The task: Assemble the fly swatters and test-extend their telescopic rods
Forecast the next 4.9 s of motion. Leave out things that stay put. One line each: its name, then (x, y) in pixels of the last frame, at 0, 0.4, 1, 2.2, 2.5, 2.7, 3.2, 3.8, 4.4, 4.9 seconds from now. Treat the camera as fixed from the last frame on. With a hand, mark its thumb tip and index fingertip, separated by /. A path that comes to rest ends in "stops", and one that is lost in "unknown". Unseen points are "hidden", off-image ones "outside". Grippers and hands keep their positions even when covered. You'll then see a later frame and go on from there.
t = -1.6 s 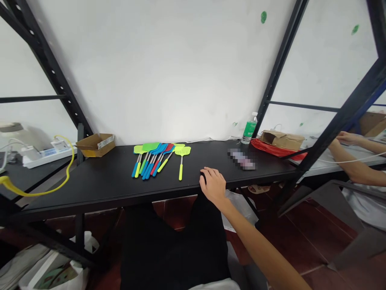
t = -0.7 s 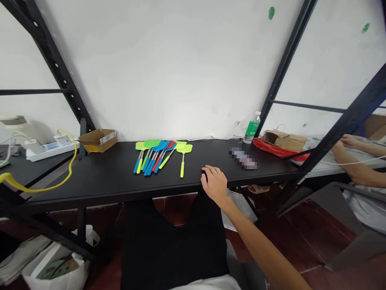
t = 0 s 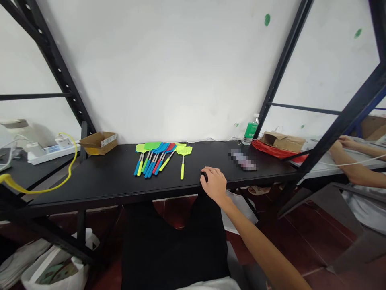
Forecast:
lime fly swatter head: (184, 150) (184, 150) (189, 146) (210, 146) (205, 141) (210, 138) (216, 143) (190, 154) (165, 167) (160, 166)
lime handle grip: (182, 172) (182, 172) (188, 171) (186, 176) (187, 178) (188, 184) (171, 167) (167, 166) stops
telescopic metal rod: (183, 160) (183, 160) (188, 158) (193, 164) (194, 163) (195, 166) (206, 172) (198, 195) (193, 210) (183, 188)
right hand: (204, 174)/(202, 171) (183, 163)/(189, 165) (187, 161)/(187, 165) (193, 148)/(193, 155) (192, 143)/(192, 154) (200, 138)/(198, 147) (210, 148)/(209, 153) (191, 169)/(189, 176) (176, 181)/(180, 193) (174, 183)/(178, 195)

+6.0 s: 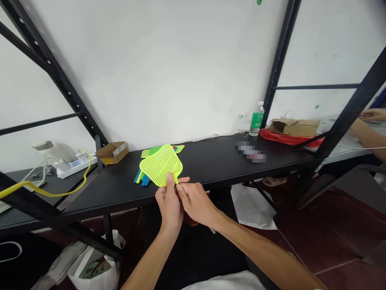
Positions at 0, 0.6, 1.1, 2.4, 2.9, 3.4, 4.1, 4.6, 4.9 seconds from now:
lime fly swatter head: (162, 165) (164, 148) (195, 158) (194, 162) stops
telescopic metal rod: (196, 209) (202, 202) (216, 172) (217, 163) (219, 159) stops
lime fly swatter head: (178, 148) (178, 148) (178, 148) (178, 148) (178, 148) (178, 148) (178, 148) (190, 132) (228, 134)
lime handle grip: (161, 169) (161, 169) (161, 169) (161, 169) (161, 169) (161, 169) (164, 164) (172, 155) (207, 167)
telescopic metal rod: (169, 158) (169, 158) (169, 158) (169, 158) (169, 158) (169, 158) (169, 158) (180, 144) (216, 152)
left hand: (172, 173)/(186, 179) (161, 153)/(178, 164) (197, 161)/(196, 164) (196, 168)/(192, 166) (196, 167)/(192, 165) (159, 174)/(154, 173) (163, 168)/(158, 169) (170, 162)/(166, 163) (202, 176)/(200, 177)
right hand: (178, 186)/(183, 199) (178, 173)/(183, 187) (213, 150)/(210, 146) (214, 154)/(214, 148) (217, 153)/(214, 148) (225, 157)/(221, 155) (224, 157)/(220, 155) (222, 152)/(218, 152) (216, 149)/(216, 149)

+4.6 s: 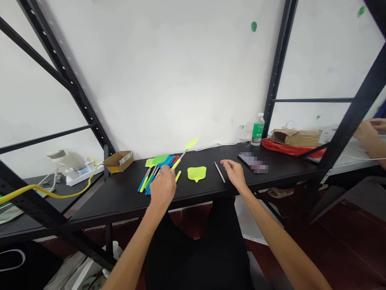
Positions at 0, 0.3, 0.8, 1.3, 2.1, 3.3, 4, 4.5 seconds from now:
lime fly swatter head: (192, 143) (229, 146) (246, 147) (249, 141) (227, 141) (183, 150) (194, 171) (194, 171)
lime handle grip: (176, 165) (208, 177) (224, 186) (220, 197) (180, 172) hidden hidden (176, 177)
telescopic metal rod: (183, 155) (217, 163) (232, 171) (232, 176) (238, 173) (226, 185) (222, 169) (216, 169)
left hand: (174, 172)/(169, 173) (204, 186)/(202, 187) (223, 191)/(223, 189) (228, 202)/(220, 203) (181, 177)/(179, 173) (191, 160)/(192, 164) (185, 173)/(182, 178) (164, 180)/(160, 182)
right hand: (224, 162)/(220, 162) (217, 160)/(218, 160) (227, 156)/(229, 167) (237, 148)/(235, 162) (227, 156)/(225, 159) (209, 167)/(209, 173) (222, 166)/(219, 159) (220, 165)/(218, 160)

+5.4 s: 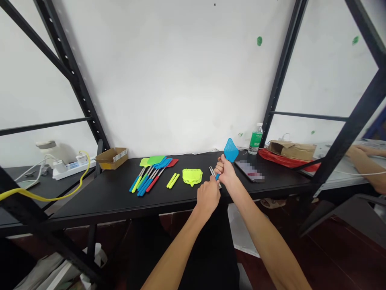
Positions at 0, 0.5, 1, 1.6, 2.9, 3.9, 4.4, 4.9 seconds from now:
blue fly swatter head: (231, 150) (236, 143) (221, 154) (192, 161) (194, 168) (186, 177) stops
blue handle grip: (217, 177) (193, 178) (180, 176) (176, 181) stops
telescopic metal rod: (223, 167) (229, 168) (227, 181) (214, 201) hidden (218, 177) stops
red fly swatter head: (173, 162) (173, 162) (173, 162) (173, 162) (173, 162) (173, 162) (177, 154) (210, 147)
red handle grip: (153, 184) (153, 184) (153, 184) (153, 184) (153, 184) (157, 181) (165, 175) (188, 177)
telescopic metal rod: (162, 172) (162, 172) (162, 172) (162, 172) (162, 172) (163, 172) (171, 166) (197, 163)
left hand: (220, 182)/(218, 185) (196, 182)/(196, 187) (178, 180)/(177, 178) (196, 172)/(203, 175) (196, 176)/(191, 172) (156, 185)/(150, 188) (163, 180)/(161, 186) (188, 181)/(187, 184)
right hand: (222, 150)/(221, 159) (228, 150)/(228, 153) (222, 164)/(221, 163) (201, 177)/(204, 182) unknown

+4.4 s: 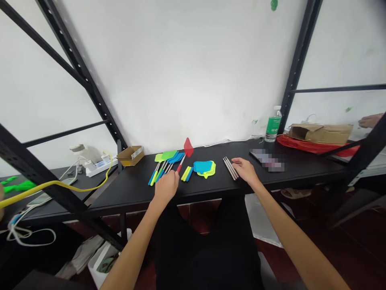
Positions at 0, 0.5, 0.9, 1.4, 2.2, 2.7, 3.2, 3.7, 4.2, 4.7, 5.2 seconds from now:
red fly swatter head: (188, 147) (220, 138) (243, 136) (247, 134) (197, 151) (179, 150) (202, 163) stops
red handle grip: (179, 169) (201, 170) (219, 174) (213, 194) (182, 174) stops
telescopic metal rod: (183, 160) (208, 155) (225, 161) (227, 168) (223, 196) (222, 198) (241, 167) (234, 166) stops
blue fly swatter head: hidden hidden hidden hidden hidden hidden (178, 156) (178, 156) (178, 156) (176, 157) (192, 133)
blue handle grip: hidden hidden hidden hidden hidden hidden (163, 180) (163, 180) (163, 180) (170, 179) (177, 170)
telescopic metal rod: hidden hidden hidden hidden hidden hidden (170, 168) (170, 168) (170, 168) (173, 169) (184, 154)
left hand: (177, 174)/(175, 179) (201, 173)/(200, 176) (223, 180)/(220, 178) (218, 185)/(216, 196) (201, 171)/(208, 170) (188, 155)/(193, 159) (203, 167)/(199, 174) (181, 177)/(179, 187) (163, 186)/(161, 185) (171, 183)/(167, 189) (176, 175)/(176, 185)
right hand: (234, 165)/(231, 161) (233, 153)/(230, 155) (228, 141)/(226, 150) (233, 136)/(234, 145) (208, 168)/(213, 175) (206, 171)/(210, 180) (230, 157)/(229, 150) (231, 163)/(230, 154) (237, 166)/(233, 159) (237, 166)/(233, 160) (234, 159)/(231, 156)

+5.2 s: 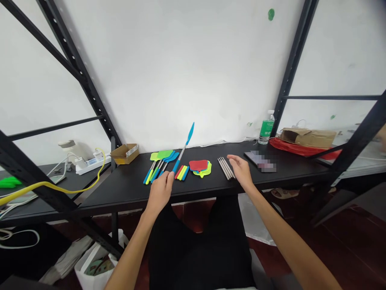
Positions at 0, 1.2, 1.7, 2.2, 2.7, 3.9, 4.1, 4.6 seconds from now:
blue fly swatter head: (191, 132) (251, 138) (186, 160) (168, 155) (199, 159) (199, 163) stops
telescopic metal rod: (182, 152) (237, 168) (220, 205) (212, 204) hidden (231, 167) (231, 167) hidden
blue fly swatter: hidden (164, 167) (164, 167) (164, 167) (164, 167) (165, 165) (177, 154) (230, 164)
left hand: (174, 173)/(173, 183) (178, 173)/(171, 178) (194, 177)/(199, 181) (185, 168)/(186, 172) (201, 166)/(198, 173) (161, 175)/(156, 179) (171, 174)/(166, 177) (225, 194)/(223, 204)
right hand: (230, 159)/(227, 157) (242, 148)/(242, 151) (201, 175)/(207, 184) (197, 178)/(201, 189) unknown

